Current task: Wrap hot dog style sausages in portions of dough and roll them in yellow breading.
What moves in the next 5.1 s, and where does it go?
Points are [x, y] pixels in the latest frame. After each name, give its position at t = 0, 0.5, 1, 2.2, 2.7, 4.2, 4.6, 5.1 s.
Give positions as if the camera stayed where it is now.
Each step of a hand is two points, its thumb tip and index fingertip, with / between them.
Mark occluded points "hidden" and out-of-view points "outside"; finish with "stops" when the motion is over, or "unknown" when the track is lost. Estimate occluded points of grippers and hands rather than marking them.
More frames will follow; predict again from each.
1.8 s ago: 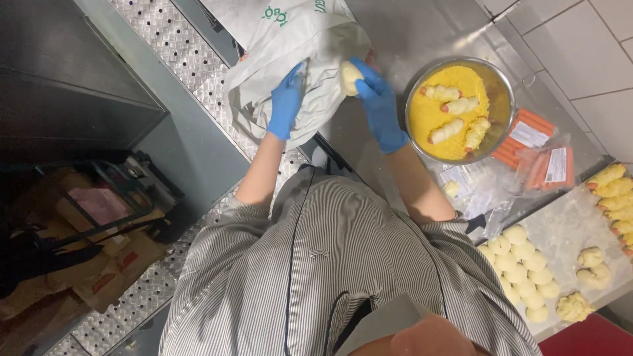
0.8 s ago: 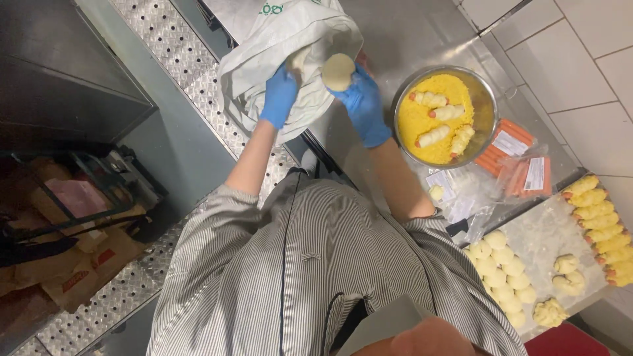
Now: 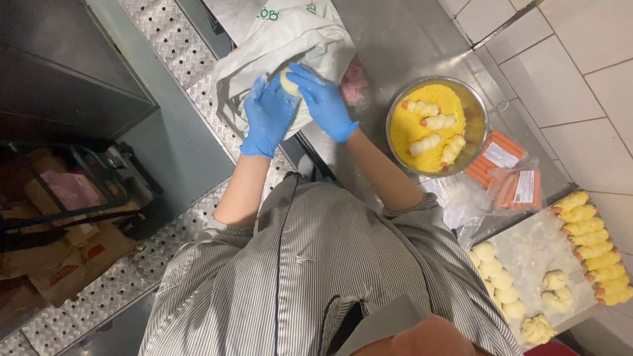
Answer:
pale dough portion: [290, 81] [325, 74] [320, 63] [420, 143] [435, 154] [402, 164] [422, 185] [438, 223]
left hand: [259, 76]/[285, 71] [300, 65]/[310, 49] [319, 60]/[320, 46] [402, 124]/[410, 117] [423, 142]/[424, 134] [419, 106]/[430, 99] [447, 145]/[429, 155] [451, 164]/[468, 163]
right hand: [309, 85]/[296, 70] [336, 74]/[331, 62] [333, 60]/[331, 51] [442, 165]/[444, 152] [452, 176]/[454, 168] [401, 186]/[408, 177] [408, 193]/[418, 186] [441, 229]/[445, 216]

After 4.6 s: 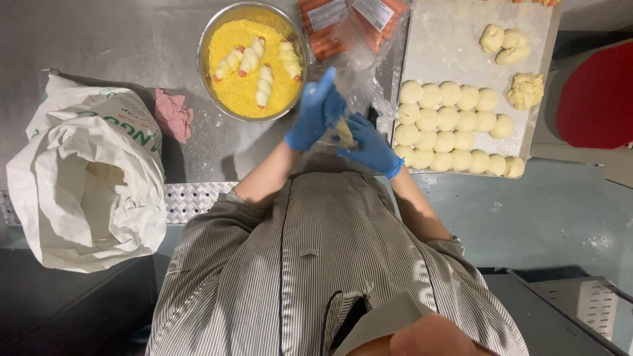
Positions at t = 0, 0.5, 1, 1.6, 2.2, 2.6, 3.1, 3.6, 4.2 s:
pale dough portion: [343, 130] [398, 130] [408, 128] [396, 108] [377, 113] [380, 113] [362, 111] [353, 131] [335, 124]
hot dog sausage: hidden hidden hidden [382, 82] [370, 94] [374, 105] [352, 102] [348, 125] [330, 113]
left hand: [324, 80]/[321, 105] [365, 65]/[376, 49] [384, 58]/[382, 55] [382, 95]/[385, 71] [365, 110]/[369, 82] [374, 121]/[373, 84] [347, 108]/[362, 101] [336, 124]/[362, 111] [323, 120]/[336, 126]
right hand: [341, 147]/[344, 130] [404, 132]/[397, 118] [404, 133]/[404, 123] [397, 111]/[395, 108] [390, 117]/[385, 116] [393, 118]/[391, 114] [390, 138]/[367, 139] [370, 149]/[377, 171] [358, 191]/[349, 185]

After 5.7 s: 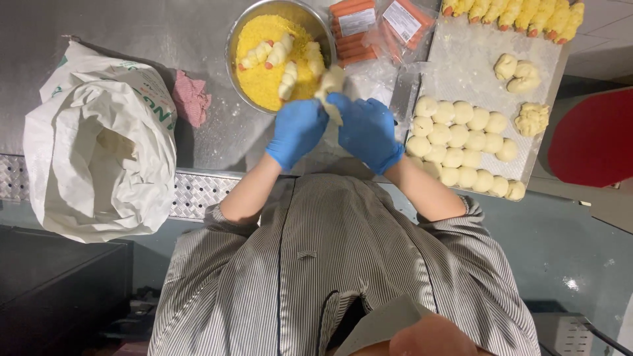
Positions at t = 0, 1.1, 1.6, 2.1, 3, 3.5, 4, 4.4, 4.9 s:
pale dough portion: [331, 91] [344, 169] [333, 130] [328, 110] [325, 98] [330, 101] [332, 98] [328, 105] [334, 102]
hot dog sausage: [329, 87] [339, 171] [340, 134] [335, 108] [328, 93] [335, 93] [338, 91] [330, 96] [338, 91]
left hand: [331, 120]/[323, 123] [331, 177]/[329, 171] [332, 127]/[344, 83] [329, 119]/[349, 108] [345, 107]/[344, 73] [347, 102]/[344, 89] [343, 97]/[336, 84] [351, 104]/[341, 80] [348, 97]/[338, 83]
right hand: [341, 122]/[332, 102] [338, 157]/[333, 153] [339, 127]/[331, 119] [350, 113]/[352, 98] [337, 113]/[340, 99] [346, 114]/[342, 102] [336, 110]/[346, 98] [331, 125]/[346, 106] [349, 112]/[346, 100]

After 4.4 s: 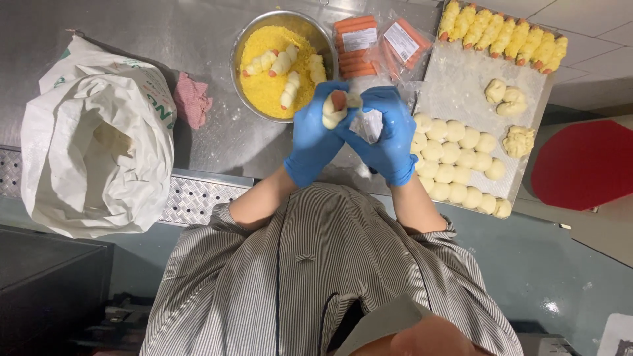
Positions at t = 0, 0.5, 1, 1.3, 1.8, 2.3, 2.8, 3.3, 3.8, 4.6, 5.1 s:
pale dough portion: [334, 110] [339, 107] [338, 103] [341, 110] [337, 105] [338, 107] [341, 119] [346, 118] [338, 107] [297, 71] [318, 98]
hot dog sausage: [337, 102] [344, 98] [342, 96] [346, 100] [340, 97] [343, 99] [341, 119] [347, 116] [325, 97] [297, 71] [328, 97]
left hand: [355, 111]/[348, 88] [353, 105]/[345, 90] [353, 106]/[340, 87] [355, 111]/[350, 96] [356, 107]/[341, 81] [359, 104]/[349, 95] [340, 132]/[361, 98] [342, 99]/[354, 115] [357, 103]/[351, 96] [276, 47]/[312, 65] [331, 117]/[337, 93]
right hand: [336, 129]/[353, 112] [354, 118]/[353, 107] [341, 122]/[346, 111] [346, 126]/[341, 113] [341, 115]/[344, 106] [344, 113]/[350, 105] [352, 107]/[344, 92] [359, 85]/[342, 74] [351, 84]/[359, 69] [372, 72]/[363, 50] [325, 103]/[326, 82]

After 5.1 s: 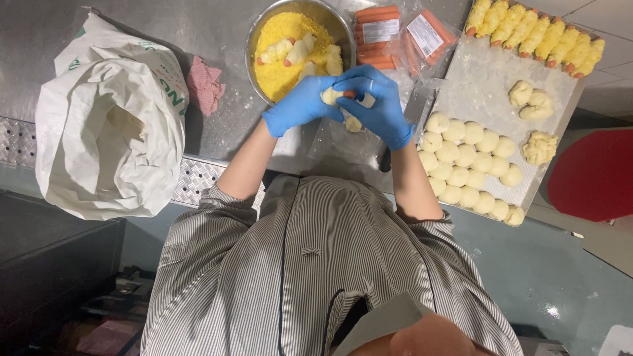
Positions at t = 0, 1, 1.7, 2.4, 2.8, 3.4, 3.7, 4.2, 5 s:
pale dough portion: [331, 96] [320, 33] stops
hot dog sausage: [342, 95] [319, 34] stops
pale dough portion: [504, 147] [504, 147] [504, 147] [539, 168] [597, 146] [304, 90] [259, 122] [213, 157] [216, 125]
left hand: [344, 116]/[351, 92] [332, 101]/[336, 94] [379, 126]/[385, 119] [381, 129]/[387, 123] [360, 119]/[366, 112] [249, 126]/[245, 120] [226, 98]/[213, 85] [216, 159]/[219, 144] [220, 138]/[212, 123]
right hand: [339, 103]/[342, 81] [463, 132]/[464, 119] [534, 180]/[542, 163] [508, 170]/[524, 162] [576, 154]/[586, 140] [332, 81]/[312, 62] [287, 102]/[263, 90] [227, 147]/[215, 135] [234, 110]/[220, 104]

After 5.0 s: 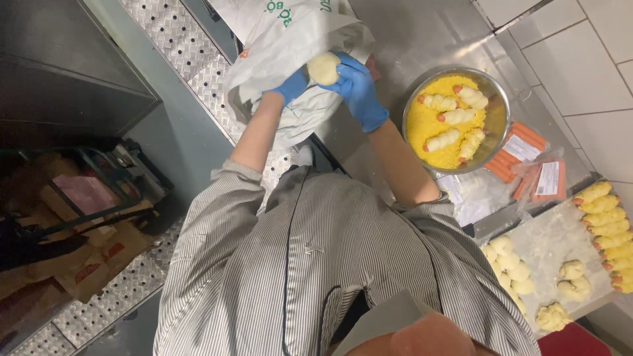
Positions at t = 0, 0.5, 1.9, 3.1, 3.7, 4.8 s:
pale dough portion: [323, 68] [330, 73] [354, 72] [373, 92] [375, 98] [358, 103]
left hand: [293, 85]/[295, 69] [281, 88]/[300, 74] [348, 71]/[359, 61] [354, 102]/[378, 89] [359, 90]/[373, 86] [358, 106]/[372, 103]
right hand: [340, 69]/[330, 56] [330, 87]/[320, 71] [376, 97]/[379, 90] [375, 124]/[392, 114] [382, 124]/[387, 112] [344, 121]/[336, 124]

